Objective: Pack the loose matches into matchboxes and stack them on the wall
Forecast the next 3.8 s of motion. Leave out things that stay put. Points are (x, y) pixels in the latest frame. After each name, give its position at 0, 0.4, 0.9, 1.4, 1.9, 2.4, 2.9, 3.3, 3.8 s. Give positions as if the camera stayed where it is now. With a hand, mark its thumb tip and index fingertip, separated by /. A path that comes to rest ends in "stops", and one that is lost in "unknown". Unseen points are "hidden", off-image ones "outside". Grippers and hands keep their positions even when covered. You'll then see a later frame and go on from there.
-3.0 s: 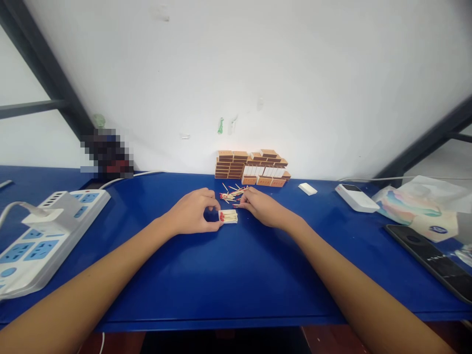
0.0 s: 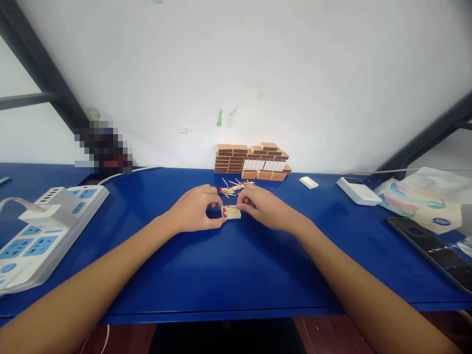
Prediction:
matchbox tray full of matches: (231, 212) (229, 210) (225, 205) (227, 208) (224, 203) (227, 207) (227, 207) (227, 207) (224, 202)
left hand: (224, 218)/(222, 212) (222, 217)/(220, 210) (218, 213)/(217, 206) (220, 214)/(218, 207) (219, 211)/(217, 204) (220, 214)/(218, 207) (220, 215)/(219, 208) (219, 215)/(219, 207) (216, 206)/(215, 200)
right hand: (239, 204)/(241, 207) (240, 200)/(239, 204) (244, 193)/(246, 195) (233, 200)/(234, 204) (248, 191)/(248, 192) (239, 197)/(240, 200) (233, 206)/(234, 209) (233, 206)/(234, 209) (292, 162)/(292, 167)

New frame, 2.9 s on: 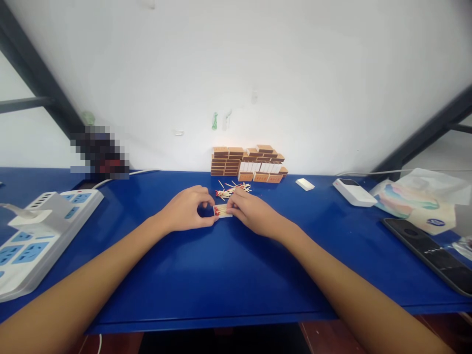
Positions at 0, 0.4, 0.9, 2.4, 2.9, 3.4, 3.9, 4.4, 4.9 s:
matchbox tray full of matches: (223, 210) (223, 210) (220, 205) (221, 195) (222, 191) (225, 196) hidden hidden hidden
orange-brown matchbox sleeve: hidden hidden hidden (237, 191) (235, 189) (227, 194) (233, 139) (234, 144) (235, 146)
left hand: (216, 218)/(215, 211) (215, 218)/(215, 210) (212, 210)/(211, 203) (213, 202)/(215, 194) (217, 202)/(217, 191) (219, 208)/(222, 196) (229, 145)/(226, 139) (229, 146)/(229, 138) (215, 173)/(216, 168)
right hand: (229, 209)/(230, 211) (230, 208)/(230, 212) (288, 164)/(288, 169) (241, 187)/(246, 198) (243, 186)/(237, 179) (237, 193)/(225, 185) (266, 173)/(262, 177) (282, 166)/(280, 176) (301, 184)/(310, 186)

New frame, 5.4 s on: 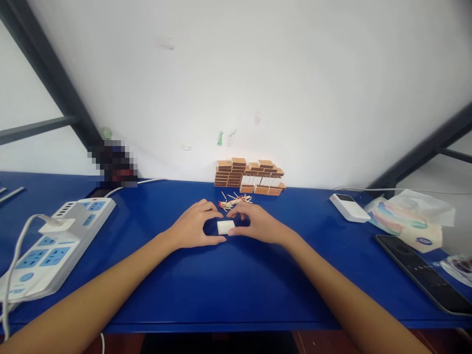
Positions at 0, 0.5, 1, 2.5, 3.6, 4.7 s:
small bunch of red-tipped matches: (226, 205) (226, 205) (225, 204) (236, 213) (234, 218) hidden
left hand: (225, 240)/(226, 219) (223, 239)/(224, 227) (221, 238)/(221, 227) (221, 235)/(222, 226) (224, 234)/(221, 225) (224, 228)/(221, 219)
right hand: (227, 231)/(226, 220) (222, 210)/(226, 201) (226, 208)/(225, 203) (238, 214)/(242, 212) (238, 222)/(241, 226) (236, 214)/(237, 217)

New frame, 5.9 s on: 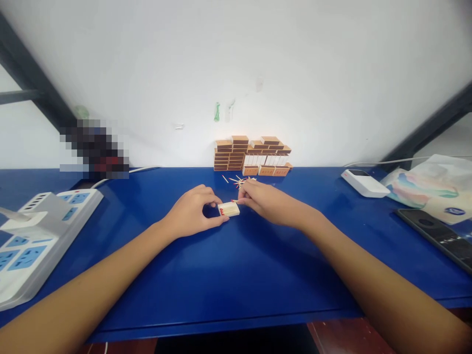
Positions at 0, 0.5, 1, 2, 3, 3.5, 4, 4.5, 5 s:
wooden match: hidden hidden hidden hidden hidden (240, 198) (237, 198) (233, 199) (229, 201)
right hand: (238, 200)/(243, 204) (245, 199)/(247, 201) (235, 202)/(237, 208) (236, 208)/(240, 213) (249, 188)/(251, 191) (247, 193)/(248, 198) (241, 199)/(241, 204) (235, 212)/(239, 213) (233, 200)/(235, 201)

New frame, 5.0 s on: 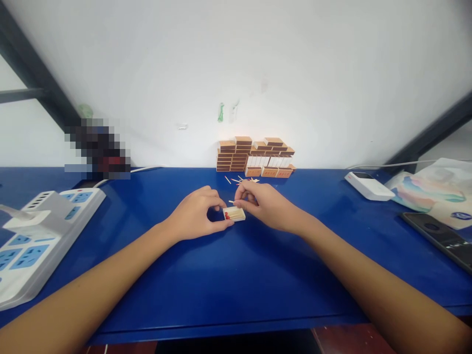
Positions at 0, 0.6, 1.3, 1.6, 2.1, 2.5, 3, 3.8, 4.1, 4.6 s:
white matchbox tray: (234, 214) (231, 202) (228, 200) (232, 209) (239, 220) (238, 217) (231, 208) (231, 208) (230, 207) (228, 202)
wooden match: hidden hidden (250, 206) (236, 197) hidden hidden hidden hidden hidden hidden
left hand: (232, 223)/(228, 213) (231, 211)/(224, 204) (226, 206)/(221, 199) (231, 216)/(225, 207) (239, 229)/(234, 218) (237, 226)/(232, 216) (231, 215)/(224, 208) (231, 216)/(225, 209) (231, 215)/(223, 208) (226, 210)/(219, 203)
right hand: (236, 201)/(238, 203) (232, 193)/(234, 195) (255, 203)/(255, 203) (246, 192)/(248, 197) (251, 184)/(243, 183) (242, 186)/(241, 187) (242, 191)/(239, 190) (245, 185)/(237, 187) (246, 187)/(245, 189) (238, 195)/(238, 199)

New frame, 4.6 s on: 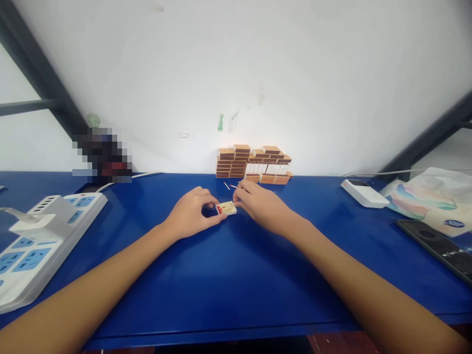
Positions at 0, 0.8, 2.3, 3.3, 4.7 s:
left hand: (225, 216)/(218, 209) (228, 214)/(223, 207) (231, 219)/(227, 212) (231, 226)/(227, 216) (229, 223)/(224, 215)
right hand: (237, 201)/(236, 205) (237, 205)/(230, 195) (265, 182)/(266, 187) (250, 194)/(252, 197) (234, 210)/(233, 213)

